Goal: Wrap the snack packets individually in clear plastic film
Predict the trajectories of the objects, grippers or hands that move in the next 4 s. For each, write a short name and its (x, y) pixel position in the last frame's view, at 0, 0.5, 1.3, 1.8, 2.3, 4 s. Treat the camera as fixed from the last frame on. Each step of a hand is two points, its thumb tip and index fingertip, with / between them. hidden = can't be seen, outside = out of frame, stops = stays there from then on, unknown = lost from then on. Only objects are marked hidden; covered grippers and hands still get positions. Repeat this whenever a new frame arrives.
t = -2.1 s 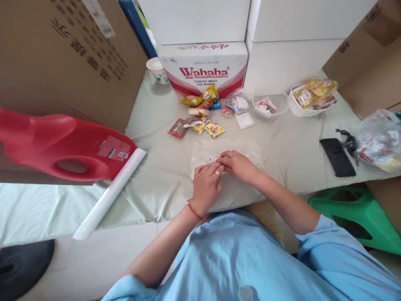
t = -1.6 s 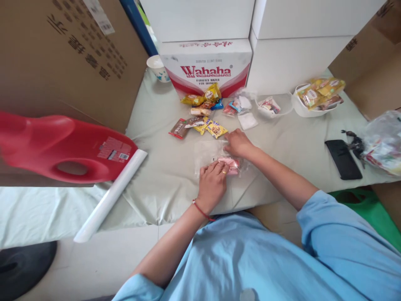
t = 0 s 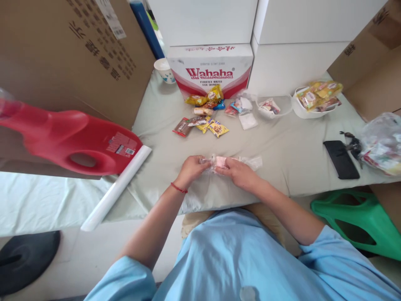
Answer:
pink snack packet: (221, 164) (223, 163) (228, 162) (230, 163) (221, 159) (282, 93)
clear plastic film sheet: (227, 164) (229, 162) (232, 163) (232, 164) (218, 159) (281, 94)
right hand: (221, 173)/(220, 172) (223, 174)/(220, 172) (250, 162)/(253, 159) (247, 166)/(251, 167) (222, 156)/(221, 157) (283, 77)/(284, 85)

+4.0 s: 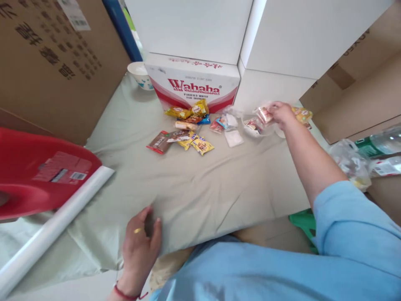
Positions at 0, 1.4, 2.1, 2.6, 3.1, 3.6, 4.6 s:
pink snack packet: (265, 115) hidden (262, 123) stops
clear plastic film sheet: hidden (236, 122) (224, 178) (205, 198) (197, 202) (196, 205) (210, 201)
crumpled clear plastic film: hidden (239, 121) (229, 176) (226, 205) (234, 149) (230, 123) (230, 123)
left hand: (158, 219)/(150, 208) (157, 222)/(161, 215) (197, 215)/(196, 211) (202, 209)/(203, 211) (196, 211)/(193, 212) (195, 213)/(198, 215) (188, 202)/(190, 202)
right hand: (266, 101)/(266, 108) (243, 110)/(244, 114) (235, 181)/(239, 182) (231, 199)/(233, 202) (250, 158)/(247, 155) (201, 219)/(200, 211) (226, 201)/(227, 200)

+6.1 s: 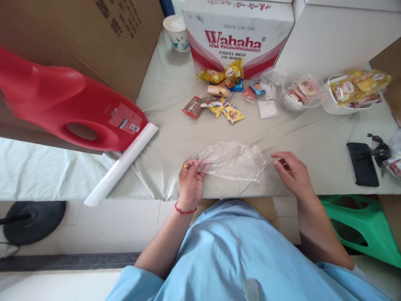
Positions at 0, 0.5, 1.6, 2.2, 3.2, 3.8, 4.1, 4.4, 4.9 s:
clear plastic film sheet: (232, 161) (233, 159) (247, 157) (253, 162) (224, 164) (235, 160) (239, 159) (235, 160) (234, 161)
left hand: (200, 162)/(195, 164) (200, 168)/(196, 172) (226, 168)/(216, 159) (249, 178)/(239, 179) (188, 171)/(176, 161) (201, 137)/(199, 141) (209, 144)/(208, 143) (214, 156)/(210, 141) (216, 156)/(208, 138)
right hand: (274, 162)/(269, 156) (271, 149)/(272, 142) (237, 177)/(238, 182) (263, 164)/(257, 152) (258, 159)/(256, 159) (270, 150)/(268, 153) (267, 160)/(264, 152) (285, 183)/(276, 178) (227, 153)/(221, 143)

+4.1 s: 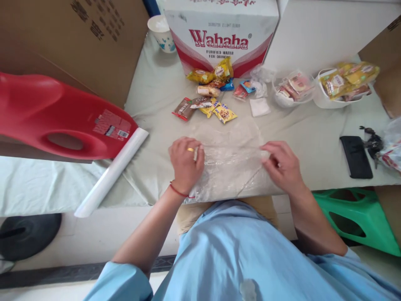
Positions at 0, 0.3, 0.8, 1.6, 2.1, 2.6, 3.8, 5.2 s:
clear plastic film sheet: (230, 161) (228, 161) (228, 162) (221, 161) (221, 161) (221, 161) (232, 163) (228, 145)
pale orange snack packet: (207, 90) (207, 90) (207, 90) (207, 90) (207, 91) (229, 149) (233, 156) (233, 156)
left hand: (201, 146)/(201, 145) (208, 157)/(204, 142) (209, 158)/(201, 140) (202, 144)/(200, 131) (202, 144)/(200, 130) (202, 144)/(200, 130) (195, 184)/(210, 176) (198, 162)/(202, 153)
right hand: (260, 159)/(257, 151) (281, 181)/(272, 176) (221, 153)/(215, 144) (265, 140)/(260, 138) (211, 90)/(213, 89) (241, 156)/(236, 152) (261, 188)/(256, 179) (229, 132)/(229, 122)

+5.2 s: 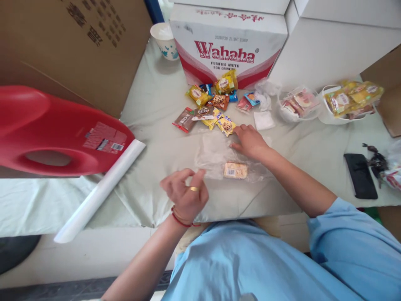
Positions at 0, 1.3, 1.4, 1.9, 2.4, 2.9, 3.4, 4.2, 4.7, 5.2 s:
clear plastic film sheet: (231, 159) (234, 172) (235, 172) (243, 172) (245, 169) (240, 169) (230, 166) (264, 153) (286, 96) (288, 96)
crumpled clear plastic film: (264, 100) (264, 100) (264, 100) (264, 100) (264, 100) (264, 100) (264, 100) (264, 100) (264, 100) (262, 91)
pale orange snack packet: (236, 171) (230, 169) (230, 168) (233, 170) (235, 166) (235, 166) (229, 165) (264, 152) (285, 96) (288, 96)
right hand: (231, 145)/(232, 134) (231, 180)/(221, 177) (232, 179)/(221, 175) (241, 183)/(227, 175) (263, 182)/(259, 175) (253, 169)/(255, 170) (227, 175)/(225, 159) (268, 150)/(268, 150) (293, 88)/(296, 90) (263, 99)/(264, 97)

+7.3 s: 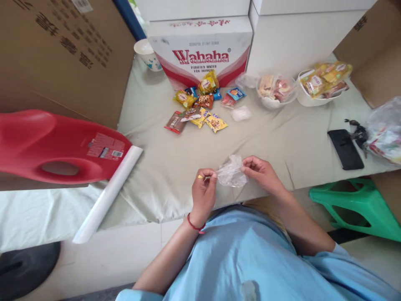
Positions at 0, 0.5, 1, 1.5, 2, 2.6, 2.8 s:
crumpled clear plastic film: (231, 172) (224, 169) (234, 175) (231, 175) (224, 184) (223, 175) (228, 175)
left hand: (215, 173)/(215, 175) (201, 170)/(195, 174) (216, 177)/(211, 174) (215, 167)/(213, 170) (183, 169)/(188, 174) (219, 170)/(215, 172) (223, 172)/(224, 177)
right hand: (238, 169)/(240, 169) (242, 174)/(243, 174) (251, 179)/(253, 180) (249, 180)/(248, 161) (256, 164)/(258, 164) (251, 182)/(252, 180) (244, 188)/(250, 157)

